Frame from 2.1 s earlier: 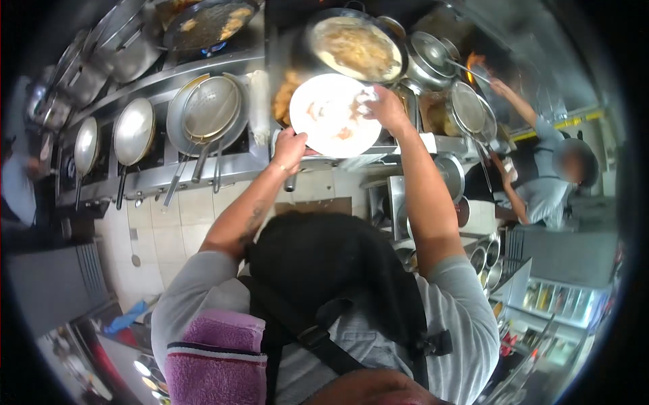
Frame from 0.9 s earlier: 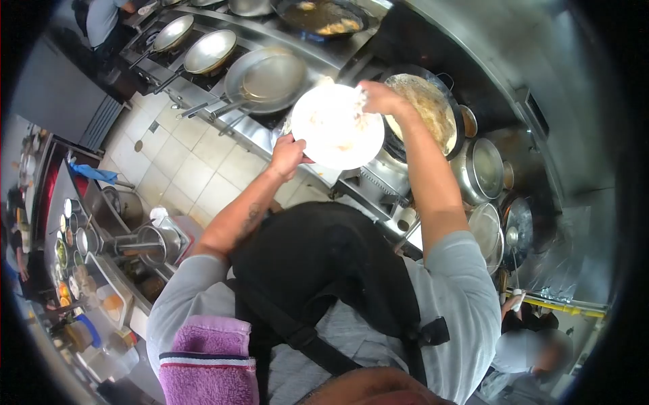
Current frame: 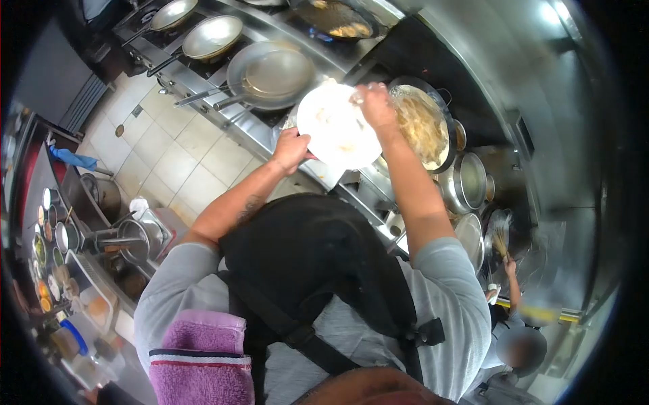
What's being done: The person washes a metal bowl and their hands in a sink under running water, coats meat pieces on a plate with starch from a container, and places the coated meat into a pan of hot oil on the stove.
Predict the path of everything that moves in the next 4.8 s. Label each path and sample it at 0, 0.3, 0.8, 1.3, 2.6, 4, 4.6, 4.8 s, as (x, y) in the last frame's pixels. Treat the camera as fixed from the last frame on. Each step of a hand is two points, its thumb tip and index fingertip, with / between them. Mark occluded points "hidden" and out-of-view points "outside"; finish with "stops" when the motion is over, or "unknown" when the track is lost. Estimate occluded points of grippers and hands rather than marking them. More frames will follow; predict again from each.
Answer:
white round plate: (340, 126) (350, 124) (361, 133) (358, 131) (352, 132) (344, 132) (352, 134) (358, 134)
starch-coated meat piece: (356, 99) (368, 123) (388, 118) (383, 125) (373, 133) (389, 131) (395, 128) (420, 120)
left hand: (310, 135)/(317, 131) (322, 126)/(330, 123) (330, 133)/(338, 131) (328, 131)/(335, 130) (324, 136)/(331, 134) (315, 136)/(322, 135) (321, 137)/(327, 135) (325, 139)/(331, 136)
right hand: (364, 100)/(361, 91) (372, 124)/(371, 115) (392, 119)/(392, 111) (393, 129)/(388, 118) (376, 139)/(380, 123) (387, 129)/(396, 127) (399, 131)/(405, 126) (430, 115)/(437, 110)

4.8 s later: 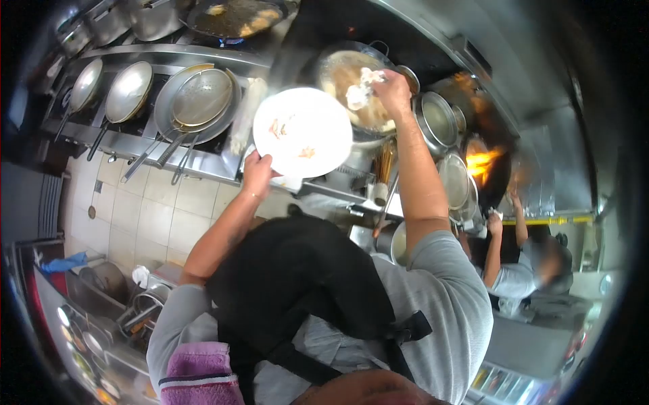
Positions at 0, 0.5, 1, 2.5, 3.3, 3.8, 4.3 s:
white round plate: (302, 133) (301, 120) (307, 105) (303, 112) (308, 117) (311, 120) (313, 126)
starch-coated meat piece: (362, 90) (351, 69) hidden hidden hidden hidden hidden
starch-coated meat piece: hidden hidden (322, 113) (322, 101) (317, 95) (316, 99) (326, 80)
left hand: (271, 152)/(276, 145) (277, 150)/(277, 140) (288, 129)/(289, 121) (280, 129)/(285, 120) (283, 135)/(287, 126) (284, 138)/(289, 130) (286, 141)/(291, 133)
right hand: (370, 81)/(376, 73) (359, 61)/(364, 60) (327, 113)/(320, 99) (329, 96)/(327, 84) (325, 91)/(318, 77) (328, 99)/(315, 94) (331, 85)/(325, 75)

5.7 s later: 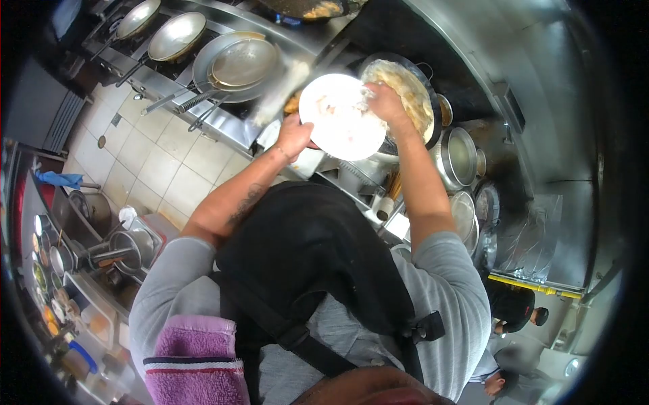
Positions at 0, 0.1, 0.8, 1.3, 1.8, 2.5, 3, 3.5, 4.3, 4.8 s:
white round plate: (343, 116) (344, 118) (343, 116) (344, 113) (326, 107) (335, 93) (335, 95) (328, 91) (332, 98) (329, 93)
starch-coated meat piece: (364, 98) (359, 100) (361, 93) (392, 98) (424, 99) hidden hidden hidden hidden hidden
starch-coated meat piece: hidden hidden hidden hidden hidden hidden (355, 89) (343, 90) (358, 79) (352, 108)
left hand: (313, 122)/(321, 119) (314, 123)/(321, 117) (314, 121)/(322, 117) (314, 121)/(321, 115) (296, 123)/(298, 115) (307, 110)/(311, 101) (305, 105)/(311, 97) stops
right hand: (372, 98)/(363, 82) (363, 98)/(357, 83) (367, 95)/(362, 84) (398, 105)/(399, 95) (431, 100)/(435, 95) (367, 86)/(367, 80) (355, 88)/(355, 78) (357, 94)/(349, 85) (359, 86)/(359, 68) (362, 110)/(352, 101)

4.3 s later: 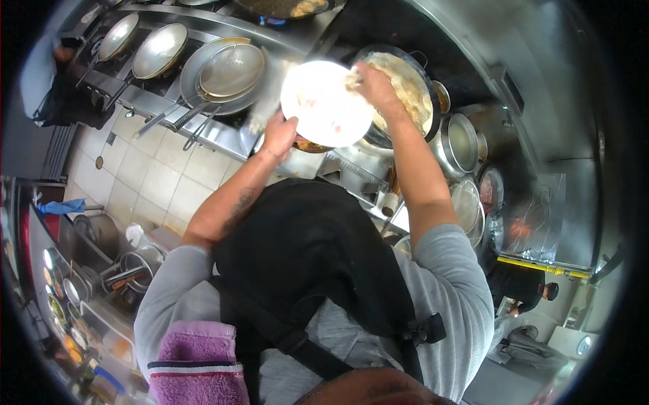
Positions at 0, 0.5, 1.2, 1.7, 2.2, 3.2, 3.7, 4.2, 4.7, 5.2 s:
starch-coated meat piece: (352, 79) (348, 110) (351, 93) (344, 101) (351, 102) (343, 119) (365, 89) (350, 103) (339, 110) (345, 105)
right hand: (353, 87)/(352, 68) (359, 111)/(348, 102) (356, 97)/(358, 83) (354, 101)/(344, 87) (357, 103)/(362, 91) (353, 121)/(355, 107) (364, 92)/(367, 77) (358, 103)/(360, 94) (341, 116)/(343, 103) (351, 106)/(344, 94)

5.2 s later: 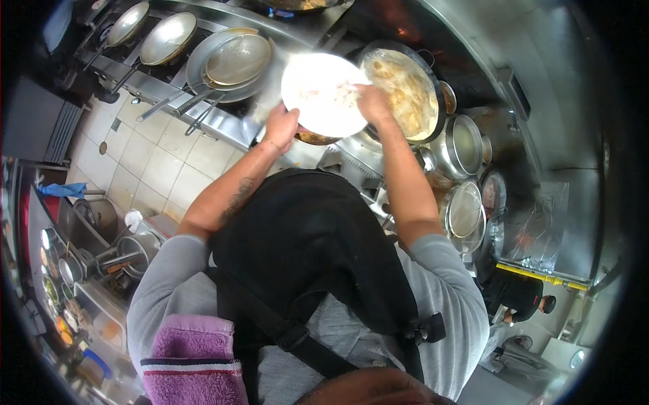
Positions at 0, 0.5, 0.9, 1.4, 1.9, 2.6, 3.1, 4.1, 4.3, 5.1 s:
white round plate: (326, 95) (328, 95) (325, 95) (332, 94) (343, 99) (339, 89) (331, 87) (328, 88) (333, 90) (329, 95)
starch-coated meat piece: (348, 96) (350, 94) (412, 86) (405, 89) hidden hidden hidden hidden hidden hidden
starch-coated meat piece: hidden hidden hidden hidden hidden (328, 99) (341, 94) (354, 98) (340, 99) (389, 78)
left hand: (298, 108)/(304, 99) (301, 107)/(306, 99) (298, 109)/(303, 102) (304, 108)/(309, 100) (314, 108)/(319, 100) (313, 101)/(317, 93) (307, 99)/(311, 92) (307, 99)/(310, 94) (309, 101)/(313, 94) (302, 113)/(306, 106)
right hand: (354, 97)/(347, 85) (359, 95)/(355, 83) (408, 90)/(413, 83) (404, 95)/(405, 84) (375, 87)/(380, 73) (335, 106)/(328, 93) (347, 99)/(346, 83) (360, 95)/(353, 86) (349, 101)/(346, 92) (396, 75)/(400, 73)

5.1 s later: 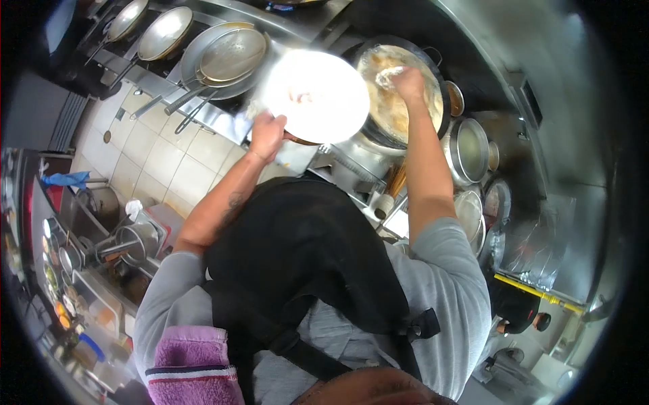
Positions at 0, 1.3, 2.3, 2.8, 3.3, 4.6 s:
starch-coated meat piece: hidden (347, 93) (325, 99) (320, 101) (333, 93) (362, 73)
left hand: (285, 115)/(292, 107) (293, 103)/(300, 93) (293, 106)/(300, 97) (289, 105)/(297, 96) stops
right hand: (394, 74)/(400, 72) (355, 92)/(360, 78) (335, 104)/(334, 86) (335, 102)/(334, 83) (334, 90)/(336, 74) (367, 75)/(365, 61)

